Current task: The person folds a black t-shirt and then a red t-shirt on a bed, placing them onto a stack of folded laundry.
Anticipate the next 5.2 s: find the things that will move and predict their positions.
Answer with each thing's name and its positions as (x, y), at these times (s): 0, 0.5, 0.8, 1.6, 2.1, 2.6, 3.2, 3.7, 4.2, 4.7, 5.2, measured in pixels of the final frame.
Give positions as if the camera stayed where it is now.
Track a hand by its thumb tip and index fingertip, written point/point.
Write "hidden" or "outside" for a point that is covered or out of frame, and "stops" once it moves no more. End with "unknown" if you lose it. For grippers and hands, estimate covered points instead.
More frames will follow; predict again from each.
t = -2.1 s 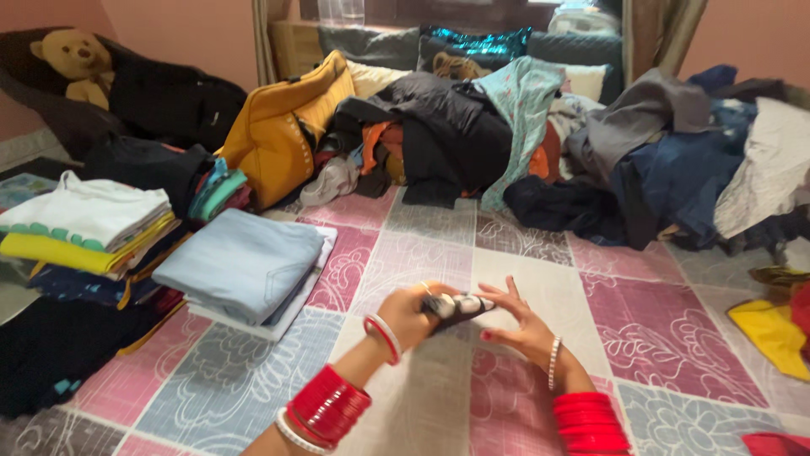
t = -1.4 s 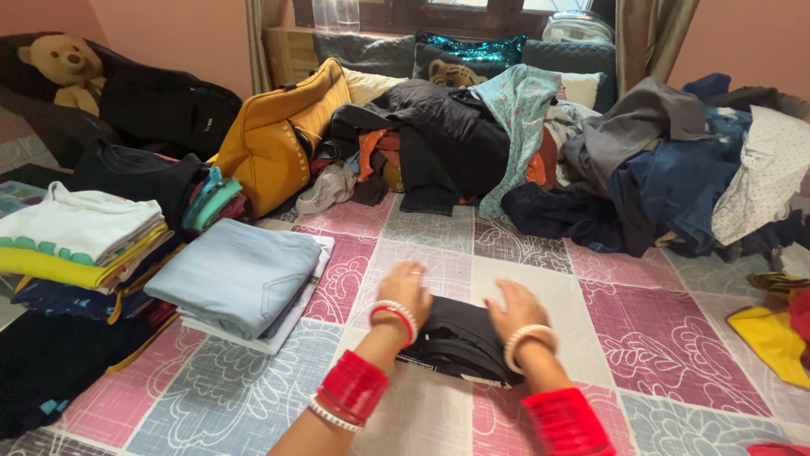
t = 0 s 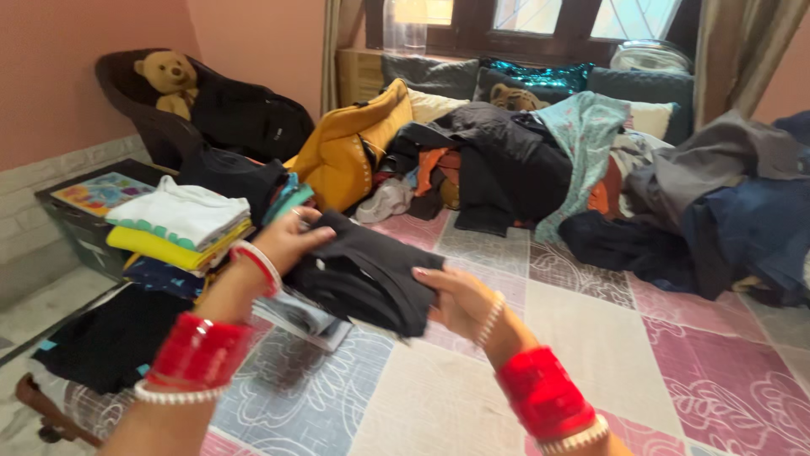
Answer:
black t-shirt: (364, 276) (197, 176) (156, 188) (159, 189) (215, 206) stops
red t-shirt: outside outside outside outside outside outside outside (685, 394) (623, 374) (646, 376) (651, 382)
yellow garment with black stripes: outside outside outside outside outside outside outside (701, 330) (698, 332) (757, 347) outside
left hand: (329, 234)/(323, 221) (163, 169)/(176, 152) (136, 187)/(144, 173) (172, 169)/(162, 166) (241, 174)/(220, 168) (547, 350)/(541, 317) (570, 334)/(537, 292) (548, 309)/(533, 322) (504, 291)/(514, 288) (486, 283)/(491, 280) (470, 279)/(478, 279)
right hand: (420, 272)/(407, 268) (277, 185)/(270, 192) (208, 192)/(220, 187) (173, 193)/(179, 155) (286, 216)/(293, 196) (600, 348)/(605, 335) outside (559, 326)/(562, 320) (652, 358)/(683, 332) outside outside

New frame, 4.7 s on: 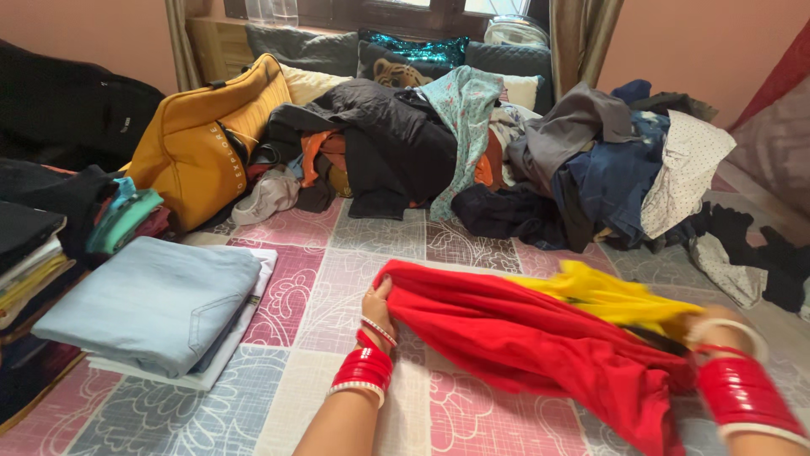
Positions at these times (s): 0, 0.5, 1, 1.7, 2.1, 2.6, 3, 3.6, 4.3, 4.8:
red t-shirt: (538, 339) (542, 343) (524, 335) (486, 301) (416, 242) (445, 234) (484, 158) (474, 300) (480, 321) (477, 367)
yellow garment with black stripes: (618, 304) (722, 354) stops
left hand: (390, 276)/(395, 271) (375, 272)/(383, 271) (411, 268)/(397, 253) (502, 185)/(513, 195) (360, 105)/(368, 109) (303, 123)/(304, 126) (320, 65)/(321, 52) (330, 297)/(331, 295) (297, 373)/(323, 358) (397, 328)/(404, 319)
right hand: (667, 313)/(678, 314) (653, 313)/(675, 297) (579, 331)/(588, 309) (493, 272)/(481, 247) (537, 217)/(533, 228) (630, 216)/(623, 201) (705, 139)/(678, 115) (614, 387)/(587, 358) (656, 439)/(603, 394) (474, 362)/(473, 327)

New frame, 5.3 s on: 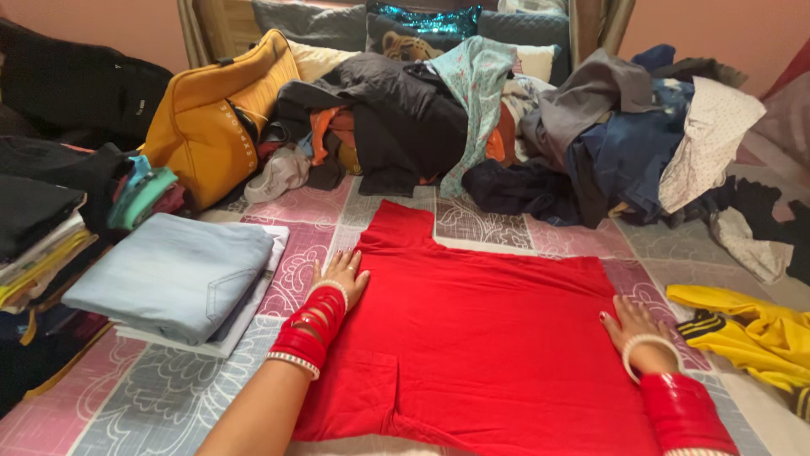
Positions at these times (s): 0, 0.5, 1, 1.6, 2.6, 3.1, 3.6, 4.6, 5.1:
red t-shirt: (487, 342) (487, 342) (483, 325) (484, 316) (490, 333) (490, 333) (490, 333) (484, 335) (482, 308)
left hand: (367, 272)/(356, 249) (377, 268)/(368, 241) (380, 242)/(356, 247) (382, 217)/(378, 206) (396, 251)/(383, 226) (391, 272)/(376, 241) (403, 327)/(396, 293) (295, 420)/(311, 393) (357, 266)/(356, 250)
right hand: (603, 315)/(619, 292) (479, 293)/(480, 269) (453, 285)/(453, 263) (406, 280)/(396, 259) (587, 275)/(601, 258) (401, 320)/(413, 283) (518, 331)/(542, 299) outside/(647, 427) (634, 353)/(627, 346)

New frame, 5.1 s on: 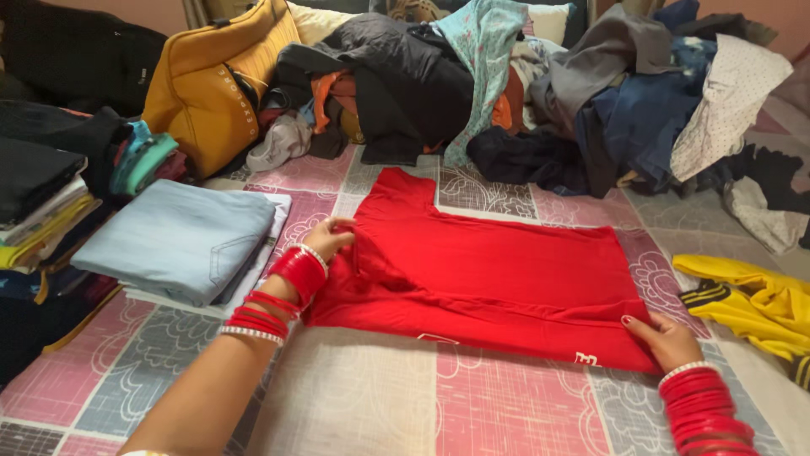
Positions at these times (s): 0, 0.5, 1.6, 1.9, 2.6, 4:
red t-shirt: (481, 279) (489, 280) (483, 275) (483, 275) (483, 275) (504, 287)
left hand: (357, 236)/(356, 221) (353, 259)/(367, 247) (442, 315)/(432, 272) (446, 318)/(430, 269) (325, 332)/(319, 279) (446, 277)/(440, 268)
right hand: (631, 321)/(625, 315) (637, 312)/(646, 316) (517, 346)/(505, 312) (598, 314)/(626, 284) (534, 319)/(537, 280) (373, 343)/(364, 309)

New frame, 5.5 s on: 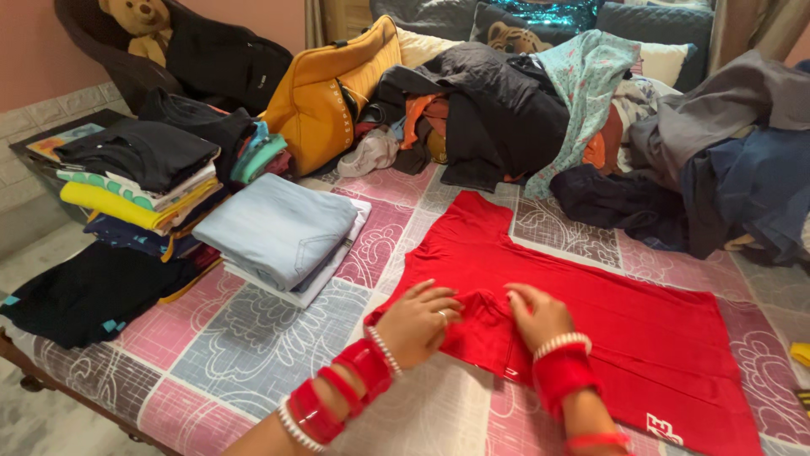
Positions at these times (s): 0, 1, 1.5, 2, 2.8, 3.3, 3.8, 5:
red t-shirt: (563, 329) (572, 327) (567, 320) (567, 320) (567, 320) (567, 320) (567, 320) (547, 306)
left hand: (443, 323)/(454, 312) (475, 363)/(474, 299) (476, 361)/(474, 298) (479, 325)/(470, 289) (493, 318)/(480, 286) outside (497, 279)/(491, 251) (458, 227)/(436, 210)
right hand: (513, 294)/(510, 285) (487, 283)/(498, 284) (501, 280)/(505, 268) (458, 309)/(477, 262) (512, 298)/(525, 273) (517, 312)/(532, 284) (547, 308)/(553, 278) (644, 300)/(644, 286)

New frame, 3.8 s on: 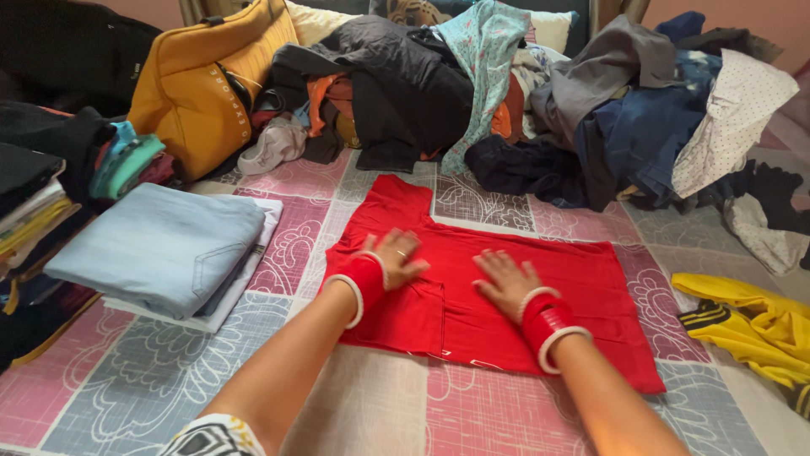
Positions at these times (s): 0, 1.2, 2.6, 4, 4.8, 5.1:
red t-shirt: (487, 291) (475, 288) (461, 331) (481, 322) stops
left hand: (425, 267)/(417, 239) (383, 218)/(358, 203) (382, 239)/(354, 210) (470, 296)/(452, 254) (470, 298)/(451, 256) (430, 264)/(432, 258)
right hand: (477, 287)/(479, 257) (561, 263)/(559, 250) (583, 307)/(575, 290) (621, 307)/(630, 289) (593, 300)/(616, 283) (443, 274)/(446, 262)

